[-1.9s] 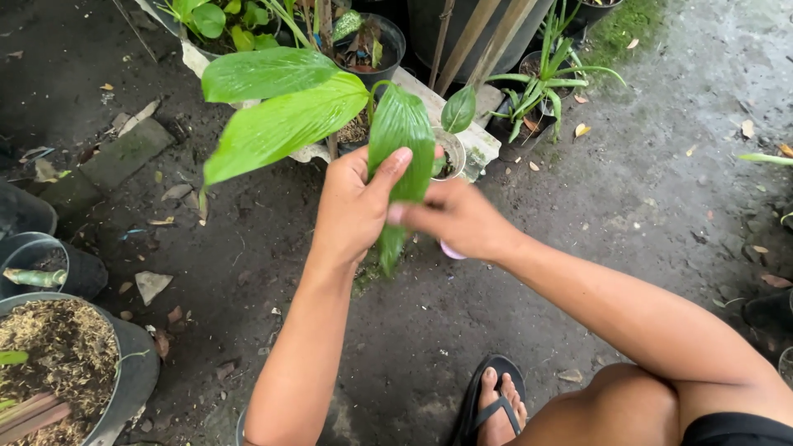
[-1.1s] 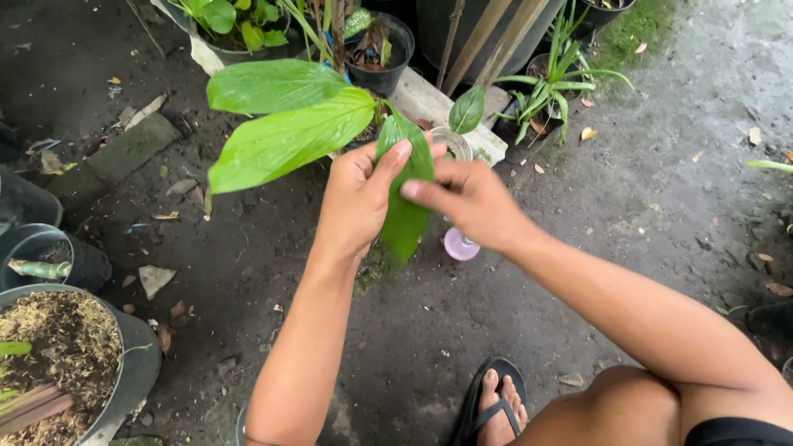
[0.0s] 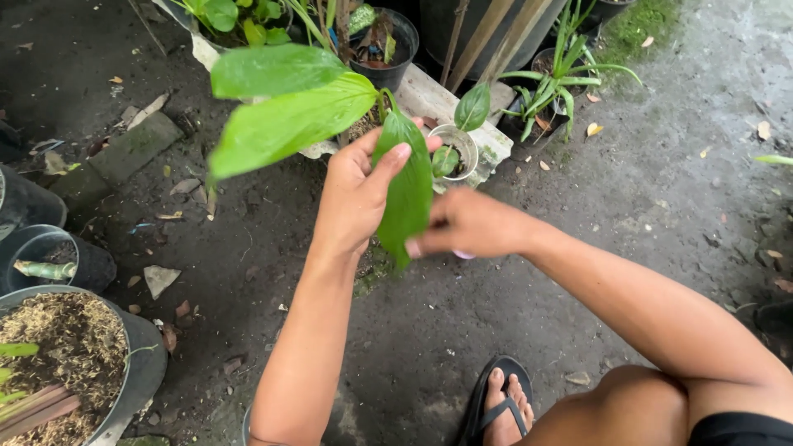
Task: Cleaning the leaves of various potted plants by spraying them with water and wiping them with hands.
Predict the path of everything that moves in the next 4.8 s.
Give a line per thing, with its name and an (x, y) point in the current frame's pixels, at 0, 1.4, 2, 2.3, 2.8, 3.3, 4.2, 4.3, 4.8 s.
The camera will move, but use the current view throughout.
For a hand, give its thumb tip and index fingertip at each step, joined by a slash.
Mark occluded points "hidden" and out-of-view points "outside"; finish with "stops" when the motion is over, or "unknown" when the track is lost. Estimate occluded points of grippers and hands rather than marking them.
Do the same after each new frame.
left hand: (408, 148)/(418, 122) (427, 167)/(434, 173) (424, 170)/(390, 210) (429, 153)/(409, 193) (450, 150)/(443, 146) (451, 147)/(445, 149) (432, 173)/(427, 158) (423, 162)/(420, 149) (429, 149)/(419, 133)
right hand: (409, 252)/(407, 244) (438, 113)/(443, 149) (422, 99)/(411, 133) (476, 155)/(475, 170) (475, 153)/(480, 185) (446, 219)/(444, 206) (437, 198)/(445, 217) (445, 197)/(444, 230) (454, 210)/(460, 181)

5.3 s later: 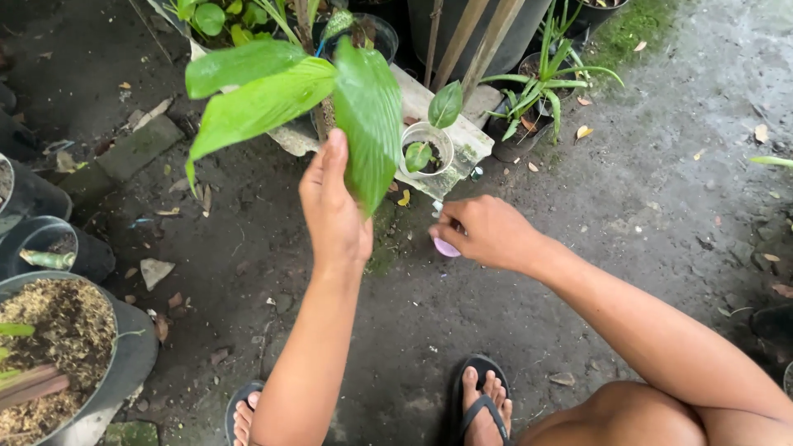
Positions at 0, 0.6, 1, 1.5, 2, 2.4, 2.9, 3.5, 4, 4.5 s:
pink spray bottle with white trigger: (446, 244) (455, 241) (519, 194) (538, 181) (510, 229) (499, 220) (499, 224) (457, 258) stops
left hand: (338, 131)/(360, 130) (432, 212)/(430, 207) (488, 186)/(507, 190) (417, 168)/(405, 161) (414, 175)/(395, 158) (422, 155)/(400, 142) (435, 151)/(407, 145) (428, 147)/(416, 147) (421, 142)/(408, 138) (414, 129)/(404, 122)
right hand: (439, 231)/(449, 236) (458, 237)/(460, 222) (500, 171)/(511, 126) (509, 179)/(499, 143) (487, 217)/(469, 201) (476, 212)/(465, 190) (478, 213)/(467, 191) (467, 259)/(465, 245) (455, 181)/(420, 153) (456, 175)/(425, 138)

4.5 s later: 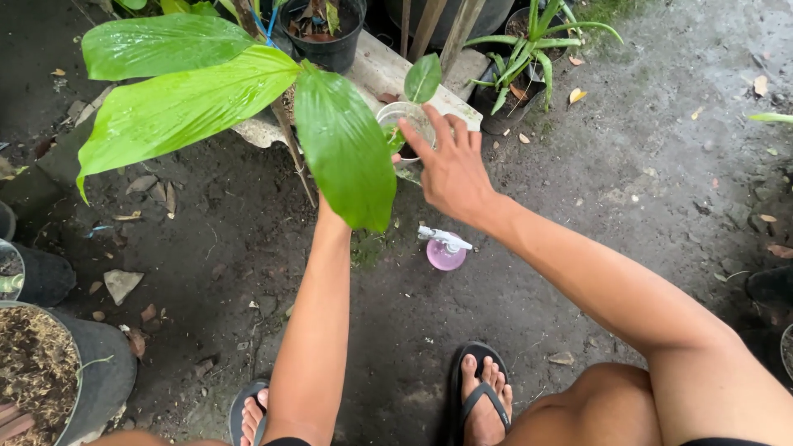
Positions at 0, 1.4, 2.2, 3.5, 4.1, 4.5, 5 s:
left hand: (386, 117)/(374, 108) (418, 105)/(412, 112) (417, 100)/(411, 114) (411, 102)/(411, 114) (409, 102)/(403, 119) (413, 107)/(413, 118) (392, 112)/(389, 105)
right hand: (438, 164)/(400, 124) (424, 60)/(440, 98) (416, 97)/(421, 89) (427, 81)/(425, 99) (425, 100)/(426, 115) (414, 83)/(422, 100) (423, 125)/(428, 136)

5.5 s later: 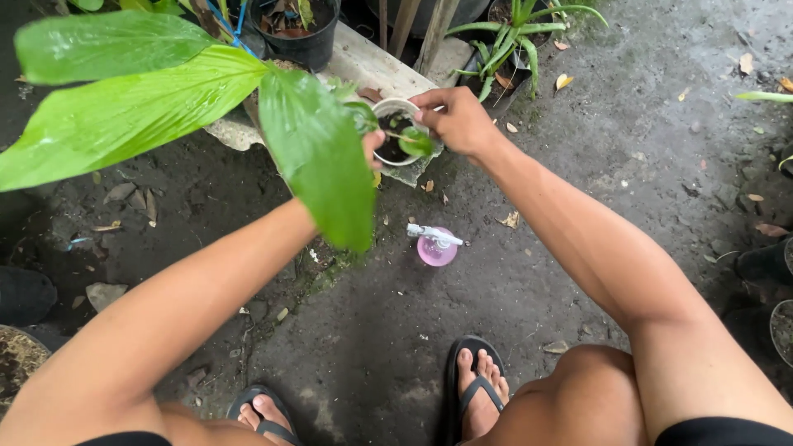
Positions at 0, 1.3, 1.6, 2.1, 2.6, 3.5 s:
pink spray bottle with white trigger: (436, 244) (431, 247) (408, 263) (243, 244) outside outside
left hand: (387, 127)/(375, 137) (300, 141)/(280, 139) (280, 166)/(282, 162) (246, 299)/(254, 234) outside outside
right hand: (419, 120)/(414, 104) (444, 249)/(440, 235) (414, 247)/(415, 243) (201, 220)/(216, 193) outside outside

